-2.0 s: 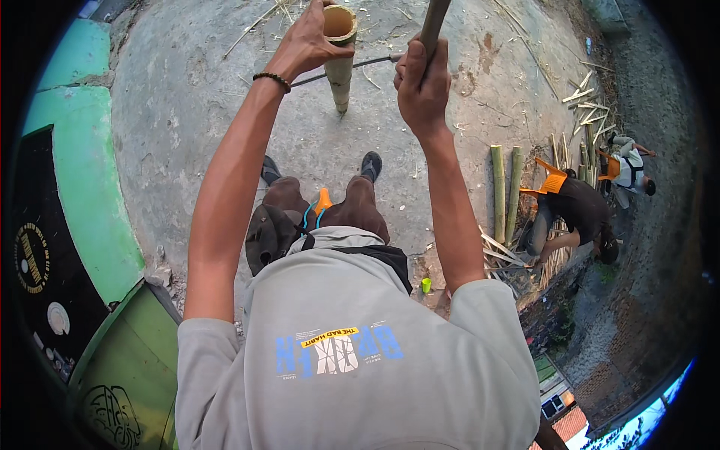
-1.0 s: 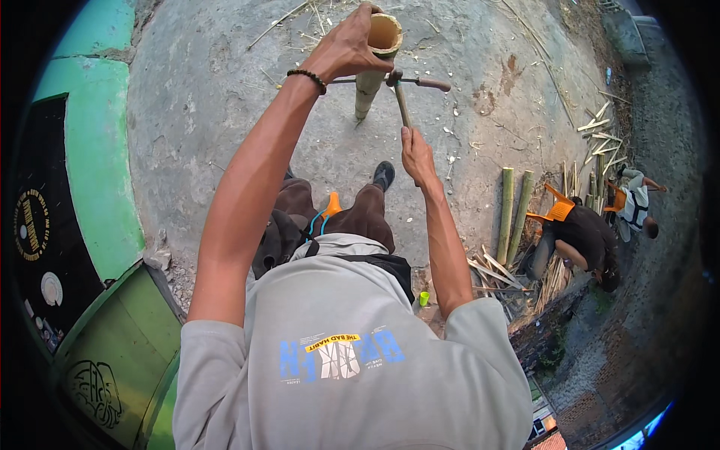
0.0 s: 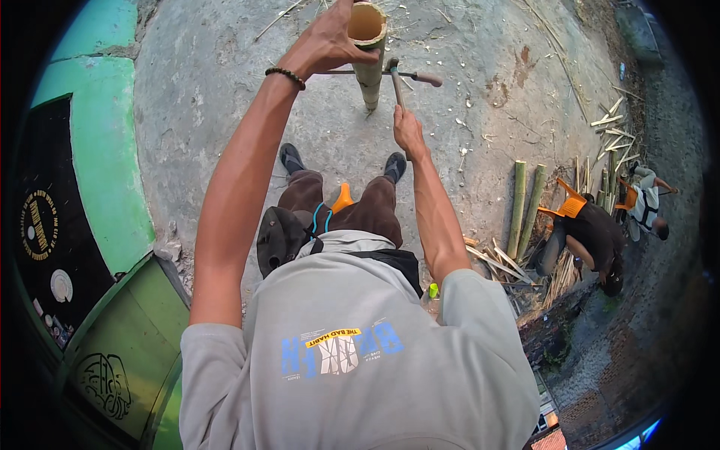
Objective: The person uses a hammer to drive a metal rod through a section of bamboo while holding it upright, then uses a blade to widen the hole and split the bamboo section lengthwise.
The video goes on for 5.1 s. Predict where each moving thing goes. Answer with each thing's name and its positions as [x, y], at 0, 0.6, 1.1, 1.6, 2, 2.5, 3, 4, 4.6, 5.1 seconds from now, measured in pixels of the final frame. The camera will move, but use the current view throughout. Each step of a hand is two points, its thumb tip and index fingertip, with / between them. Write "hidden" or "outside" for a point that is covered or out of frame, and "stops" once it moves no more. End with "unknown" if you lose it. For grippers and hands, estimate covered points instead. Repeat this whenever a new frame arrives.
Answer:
hollow green bamboo pole: [368, 65] [398, 72] [407, 81] [389, 67] [398, 82] [410, 85] [381, 71] [365, 73] [410, 114] [413, 109]
wooden-handled hammer: [398, 92] [432, 125] [443, 150] [426, 116] [439, 104] [449, 111] [431, 102] [445, 153] [452, 161] [443, 135]
machete with brown handle: [380, 73] [395, 78] [407, 83] [381, 79] [388, 89] [361, 84] [353, 81] hidden [451, 119] [446, 114]
left hand: [384, 61]/[367, 6] [414, 59]/[412, 15] [452, 52]/[415, 15] [418, 45]/[420, 8] [438, 75]/[431, 22] [449, 87]/[439, 33] [418, 63]/[393, 10] [359, 56]/[388, 12] [424, 94]/[445, 51] [439, 98]/[454, 49]
right hand: [403, 96]/[403, 109] [432, 144]/[427, 160] [437, 163]/[429, 174] [423, 132]/[424, 140] [438, 113]/[440, 122] [441, 120]/[447, 127] [428, 107]/[428, 120] [443, 158]/[438, 173] [447, 172]/[438, 183] [441, 150]/[444, 152]

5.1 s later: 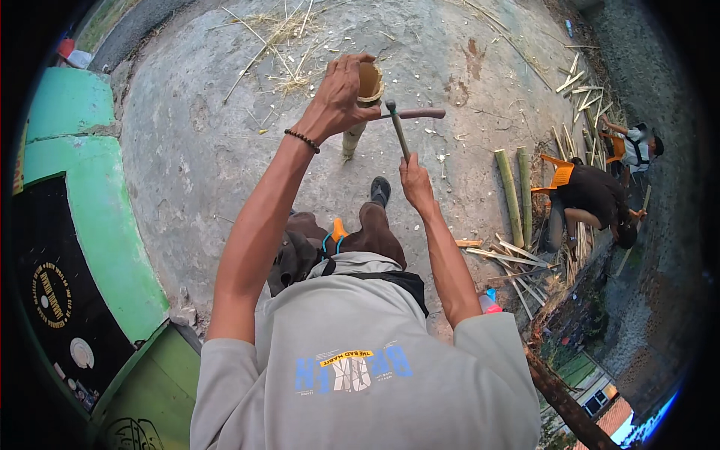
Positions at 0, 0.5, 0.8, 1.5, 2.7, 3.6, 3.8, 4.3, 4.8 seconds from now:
hollow green bamboo pole: [358, 121] [362, 114] [356, 115] [333, 108] [336, 122] [342, 130] [339, 127] [349, 130] [340, 128]
wooden-handled hammer: [403, 142] [449, 97] [373, 146] [434, 136] [408, 201] [390, 132] [382, 105] [366, 143] [404, 129]
machete with brown handle: [388, 116] [384, 118] [380, 118] [370, 145] [338, 156] [335, 150] [333, 147] [343, 147] [343, 149]
left hand: [378, 105]/[375, 57] [375, 109]/[375, 61] [363, 106]/[358, 58] [313, 86]/[322, 53] [341, 85]/[295, 56] [341, 111]/[328, 70] [335, 110]/[317, 68] [343, 121]/[330, 77] [326, 123]/[314, 82]
right hand: [404, 156]/[409, 157] [422, 118]/[413, 129] [370, 156]/[377, 161] [423, 141]/[418, 156] [399, 202]/[395, 210] [390, 159]/[392, 160] [379, 136]/[383, 135] [364, 153]/[367, 166] [395, 151]/[397, 161]

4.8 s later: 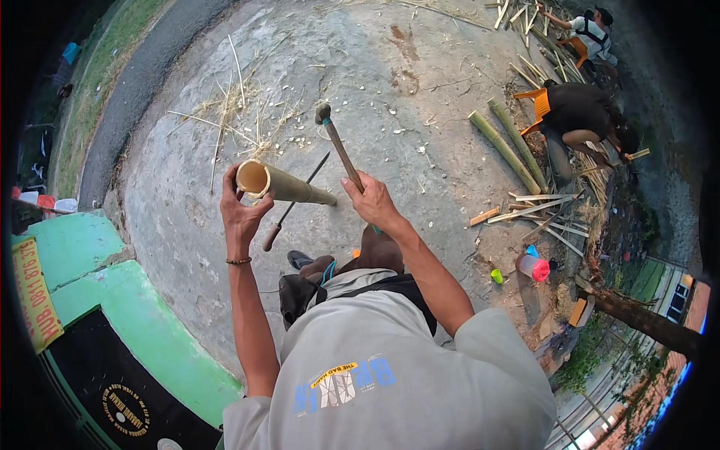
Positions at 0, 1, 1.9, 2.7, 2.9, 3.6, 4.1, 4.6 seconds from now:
hollow green bamboo pole: [283, 187] [294, 186] hidden [284, 196] [275, 199] [271, 223] [270, 221] [226, 200]
wooden-handled hammer: [342, 154] [414, 249] [418, 239] [409, 229] [406, 222] hidden hidden [398, 209]
machete with brown handle: [295, 202] [304, 201] hidden [290, 211] [285, 214] [277, 217] [267, 234] [231, 216]
right hand: [344, 178]/[353, 185] [410, 255]/[417, 264] [412, 244]/[420, 254] [404, 236]/[413, 239] [406, 232]/[412, 229] [398, 205]/[408, 206] [398, 198]/[409, 199] [397, 215]/[412, 218]

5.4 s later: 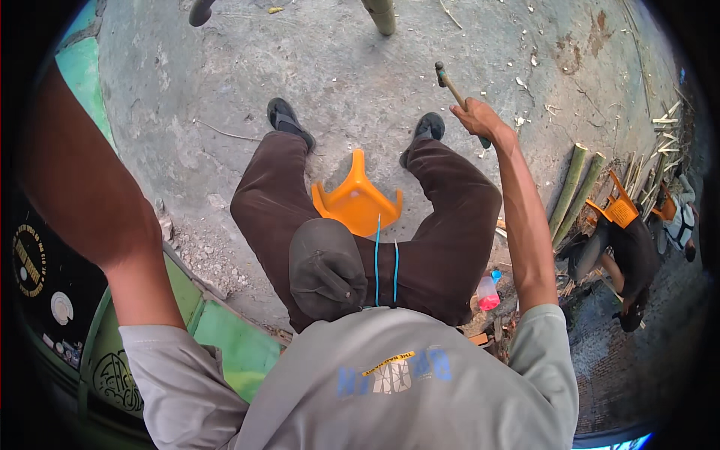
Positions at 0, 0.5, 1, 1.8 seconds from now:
hollow green bamboo pole: hidden hidden [402, 10] [394, 35]
wooden-handled hammer: [458, 97] [424, 103] [439, 72] [478, 75]
machete with brown handle: hidden hidden outside [328, 34]
right hand: [448, 104]/[466, 112] [433, 110]/[440, 106] [441, 84]/[445, 72] [468, 97]/[487, 74]

